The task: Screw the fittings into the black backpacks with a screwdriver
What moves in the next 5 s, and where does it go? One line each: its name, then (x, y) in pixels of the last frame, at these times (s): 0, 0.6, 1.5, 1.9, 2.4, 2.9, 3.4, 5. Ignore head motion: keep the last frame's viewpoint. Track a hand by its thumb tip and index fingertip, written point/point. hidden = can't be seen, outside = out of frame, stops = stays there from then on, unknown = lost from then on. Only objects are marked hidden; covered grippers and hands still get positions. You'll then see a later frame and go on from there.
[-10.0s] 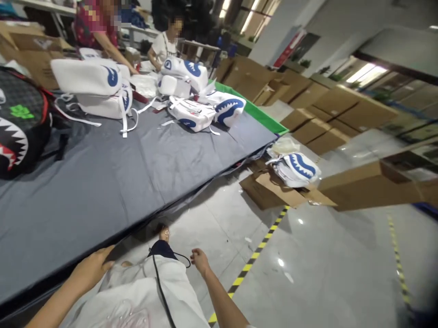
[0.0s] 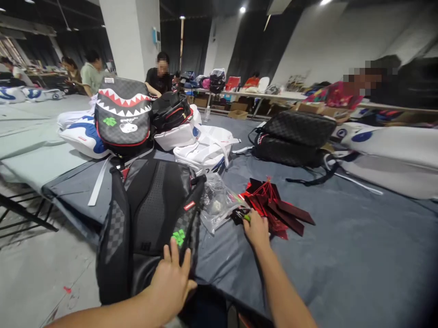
black checkered backpack: (151, 223) (157, 245) (154, 249) (155, 252) (154, 249) (151, 242) (151, 236) (150, 233)
green pen-shaped screwdriver: (247, 218) (190, 230) (199, 272) (198, 270) (204, 271) (209, 234) (208, 253) hidden
left hand: (189, 283)/(187, 250) (177, 292)/(181, 264) (182, 215)/(179, 203) (178, 240)/(185, 228) (177, 221)/(176, 205) (179, 238)/(177, 231) (179, 235)/(178, 231) (180, 233)/(179, 230)
right hand: (244, 220)/(244, 218) (191, 235)/(189, 235) (198, 271)/(203, 253) (197, 271)/(204, 255) (198, 266)/(205, 251) (200, 232)/(198, 224) (190, 230)/(193, 237) unknown

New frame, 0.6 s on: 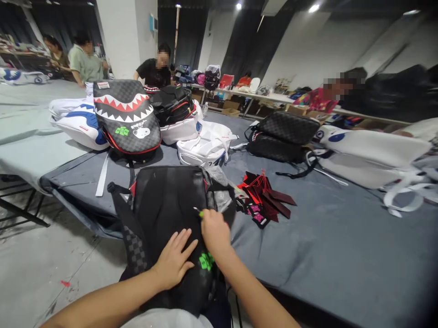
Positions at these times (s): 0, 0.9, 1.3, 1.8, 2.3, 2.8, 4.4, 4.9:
black checkered backpack: (171, 228) (172, 230) (171, 233) (173, 230) (169, 224) (167, 220) (166, 218) (169, 226)
green pen-shaped screwdriver: (202, 214) (211, 249) (210, 247) (217, 247) (225, 214) (222, 232) hidden (215, 224)
left hand: (193, 266)/(195, 243) (196, 200)/(192, 190) (191, 223)/(196, 212) (192, 205)/(189, 192) (194, 220)/(192, 215) (193, 218)/(192, 215) (194, 217)/(193, 214) (190, 215)/(190, 207)
right hand: (204, 218)/(202, 218) (210, 248)/(214, 233) (209, 248)/(215, 234) (212, 243)/(217, 231) (218, 212)/(212, 207) (204, 213)/(205, 220) unknown

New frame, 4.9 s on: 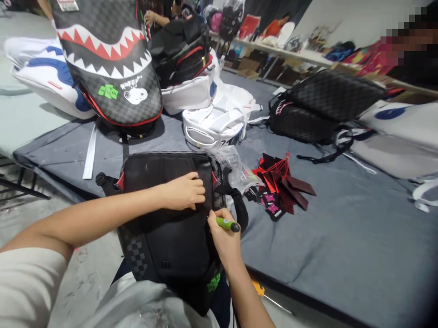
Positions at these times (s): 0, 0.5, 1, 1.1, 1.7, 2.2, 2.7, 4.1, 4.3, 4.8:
black checkered backpack: (171, 223) (222, 279) (237, 301) (232, 295) (210, 268) (198, 257) (200, 256) (192, 250) (194, 249) (195, 246)
green pen-shaped screwdriver: (227, 224) outside outside outside (226, 261) (220, 244) (214, 238) (206, 232) (213, 233) (211, 234)
left hand: (196, 210)/(198, 200) (236, 253)/(226, 237) (235, 232)/(279, 201) (231, 223)/(267, 191) (184, 227)/(212, 187) (193, 214)/(210, 186) (193, 214)/(209, 183) (195, 207)/(218, 186) (195, 206)/(218, 184) (195, 206)/(214, 181)
right hand: (209, 212)/(212, 221) (267, 262)/(289, 253) (251, 280)/(257, 280) (247, 279)/(251, 276) (206, 243)/(203, 233) (204, 237)/(206, 225) (201, 231)/(201, 225) (198, 227)/(199, 224) (202, 229)/(205, 226) (203, 229)/(204, 223)

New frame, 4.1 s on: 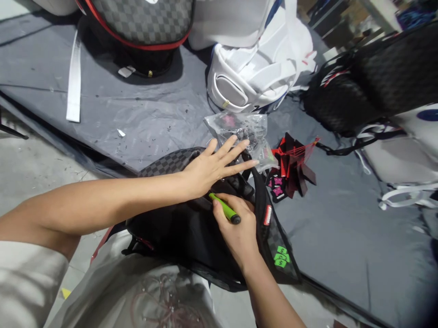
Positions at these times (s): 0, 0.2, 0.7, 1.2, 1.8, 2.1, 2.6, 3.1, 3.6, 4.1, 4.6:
black checkered backpack: (205, 223) (207, 223) (209, 220) (209, 219) (210, 220) (215, 224) (215, 224) (221, 236) (217, 233) (215, 232) (211, 232)
green pen-shaped screwdriver: (225, 209) (233, 211) (231, 212) (230, 209) (228, 208) (229, 210) (228, 209) (206, 203) (200, 202) (189, 200) (185, 200)
left hand: (212, 179)/(254, 160) (212, 178)/(254, 159) (212, 178)/(250, 153) (212, 177)/(248, 153) (212, 174)/(247, 154) (214, 174)/(244, 152) (214, 175)/(244, 151) (180, 191)/(208, 139) (164, 177)/(195, 137) (162, 177)/(183, 132) (163, 177)/(184, 134)
right hand: (217, 203)/(217, 199) (222, 206)/(224, 202) (222, 205)/(222, 199) (222, 203)/(221, 199) (220, 202)/(220, 199) (220, 201)/(219, 198) (220, 200)/(219, 197) (198, 200)/(199, 194) (192, 198)/(190, 192) (183, 198)/(184, 191) (181, 200)/(182, 192)

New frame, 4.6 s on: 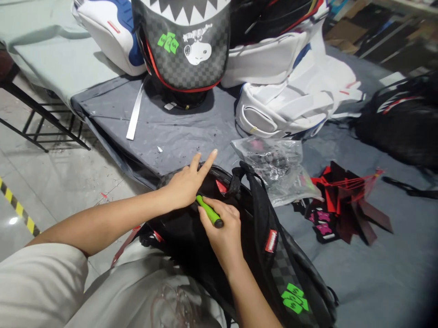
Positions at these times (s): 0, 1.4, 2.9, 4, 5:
black checkered backpack: (233, 248) (230, 246) (227, 244) (225, 244) (217, 234)
green pen-shaped screwdriver: (209, 211) (208, 214) (210, 216) (212, 216) outside
left hand: (190, 188)/(213, 153) (192, 188)/(208, 157) (191, 188)/(208, 157) (194, 189)/(208, 157) (196, 185)/(204, 157)
right hand: (205, 210)/(207, 203) (207, 214)/(202, 206) (209, 218)/(202, 207) (213, 219)/(203, 208) outside

